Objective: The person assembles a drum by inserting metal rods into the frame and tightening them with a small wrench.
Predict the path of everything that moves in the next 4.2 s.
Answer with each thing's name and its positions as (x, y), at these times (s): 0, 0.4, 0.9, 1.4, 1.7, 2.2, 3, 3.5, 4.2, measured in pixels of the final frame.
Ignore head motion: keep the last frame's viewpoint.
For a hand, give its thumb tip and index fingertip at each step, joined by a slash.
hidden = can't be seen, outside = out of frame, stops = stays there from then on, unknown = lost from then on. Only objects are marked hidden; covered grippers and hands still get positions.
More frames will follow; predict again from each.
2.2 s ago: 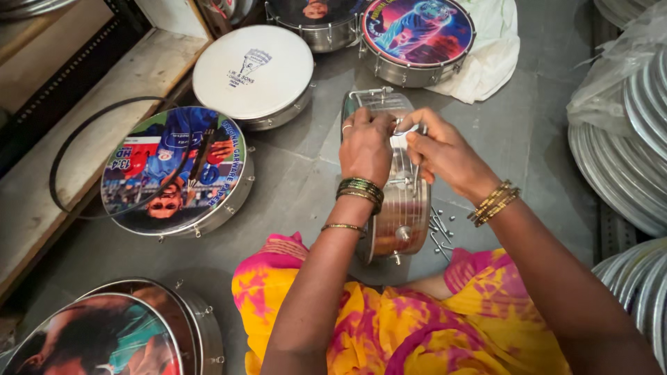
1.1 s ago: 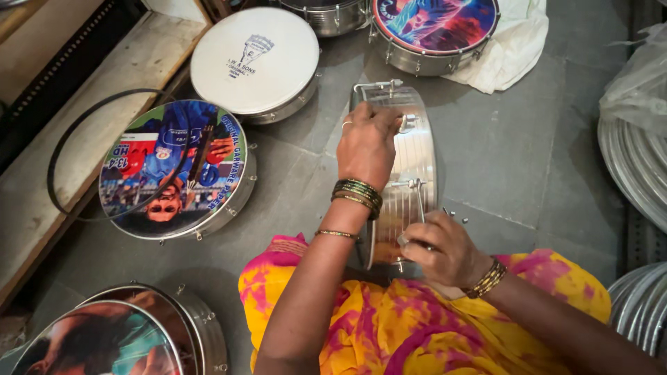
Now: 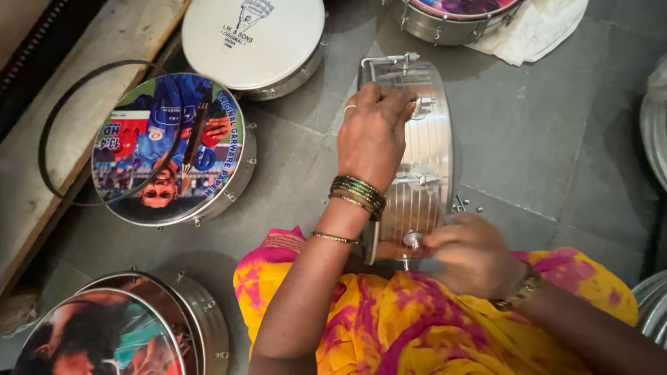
small metal wrench: (442, 214) (444, 172) (434, 204) (498, 164) (448, 162) (432, 193) (430, 173) (432, 183) (434, 196)
right hand: (431, 256)/(442, 252) (451, 118)/(437, 101) (430, 260)/(421, 251) (550, 151)/(552, 127) (465, 113)/(453, 99) (428, 226)/(425, 227) (439, 142)/(436, 121) (486, 148)/(486, 122) (431, 236)/(425, 236)

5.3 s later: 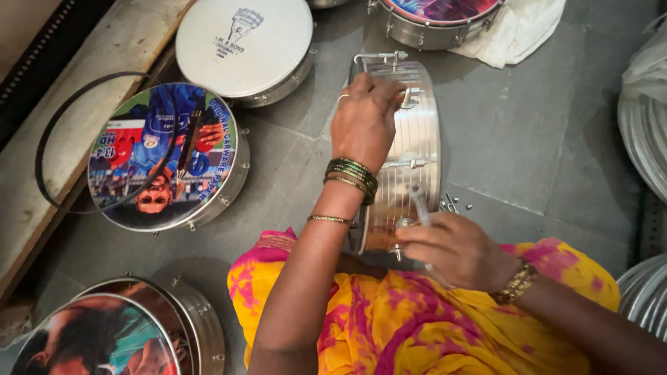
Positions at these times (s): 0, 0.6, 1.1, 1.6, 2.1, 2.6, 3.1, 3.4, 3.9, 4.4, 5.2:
steel drum with ribbed shell: (404, 156) (415, 160) (406, 150) (421, 159) (415, 149) stops
small metal wrench: (422, 209) (438, 150) (483, 195) (450, 141) (511, 206) (457, 197) (455, 183) (450, 179) (449, 195) (447, 228) (465, 194)
left hand: (399, 93)/(401, 86) (415, 102)/(418, 93) (402, 91)/(404, 84) (421, 100)/(424, 90) (411, 88)/(412, 80) (405, 92)/(405, 83) (403, 90)/(404, 83) (402, 92)/(402, 86) (398, 89)/(398, 83) (398, 91)/(397, 84) (405, 89)/(404, 83)
right hand: (418, 256)/(412, 244) (439, 111)/(434, 98) (474, 190)/(468, 180) (445, 100)/(446, 87) (487, 193)/(490, 182) (442, 184)/(427, 145) (432, 170)/(425, 150) (431, 172)/(427, 151) (427, 175)/(428, 163) (437, 219)/(424, 169) (446, 178)/(438, 139)

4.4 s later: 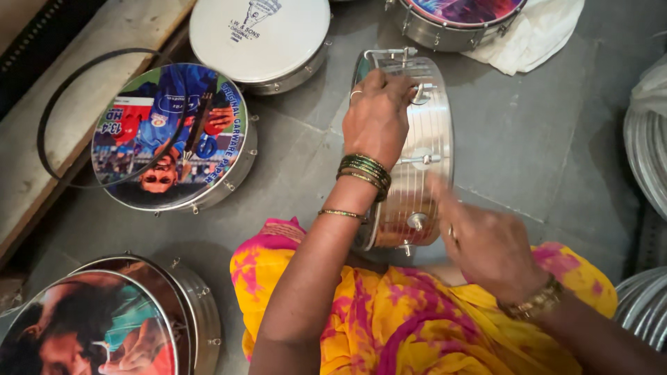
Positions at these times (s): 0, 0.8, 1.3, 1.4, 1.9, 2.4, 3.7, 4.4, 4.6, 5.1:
small metal wrench: (452, 231) (474, 198) (480, 198) (473, 191) hidden hidden hidden hidden hidden hidden
right hand: (442, 222)/(433, 171) (455, 181)/(450, 142) (458, 179)/(457, 148) (449, 175)/(445, 150) (445, 173)/(447, 155) (450, 179)/(447, 152) (441, 177)/(451, 156) (449, 173)/(449, 155) (445, 173)/(454, 157) (443, 174)/(450, 156)

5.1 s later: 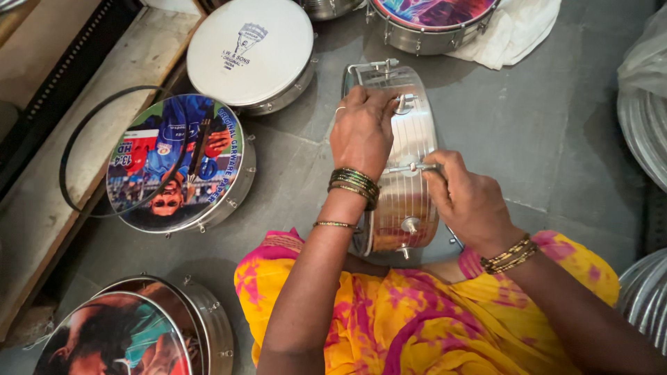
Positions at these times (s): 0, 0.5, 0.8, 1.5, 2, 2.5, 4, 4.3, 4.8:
steel drum with ribbed shell: (402, 161) (402, 161) (402, 160) (402, 161) (406, 161) (408, 163) (414, 161) (408, 160) (420, 145)
hooked metal tension rod: (405, 169) (405, 168) (405, 167) (407, 168) (409, 169) (409, 172) (415, 171) (403, 174) (414, 149)
left hand: (392, 104)/(393, 95) (394, 102)/(393, 96) (394, 102)/(393, 97) (396, 101)/(395, 95) (399, 102)/(399, 95) (408, 104)/(407, 100) (416, 102)/(413, 100) (408, 103)/(408, 98) (390, 175)/(382, 158)
right hand: (426, 174)/(432, 156) (425, 171)/(432, 155) (428, 172)/(431, 157) (426, 178)/(435, 155) (427, 178)/(432, 155) (436, 182)/(435, 166) (449, 178)/(443, 162) (443, 170)/(430, 156) (454, 150)/(450, 134)

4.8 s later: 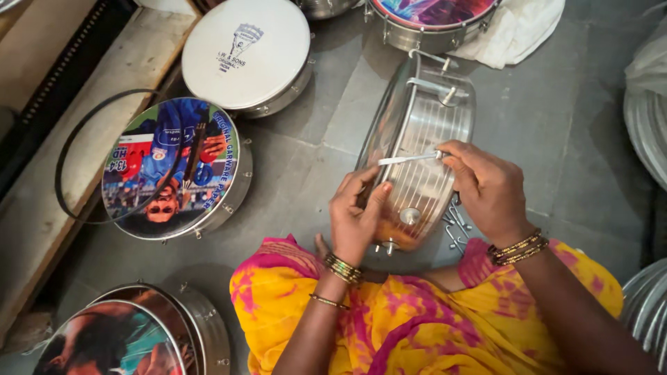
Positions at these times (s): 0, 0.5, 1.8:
steel drum with ribbed shell: (417, 154) (411, 145) (383, 137)
hooked metal tension rod: (410, 158) (393, 129) (396, 124)
left hand: (387, 185)/(378, 168) (376, 145)/(366, 132) (343, 143)/(332, 125)
right hand: (450, 160)/(446, 144) (427, 141)/(423, 128) (420, 134)/(428, 121)

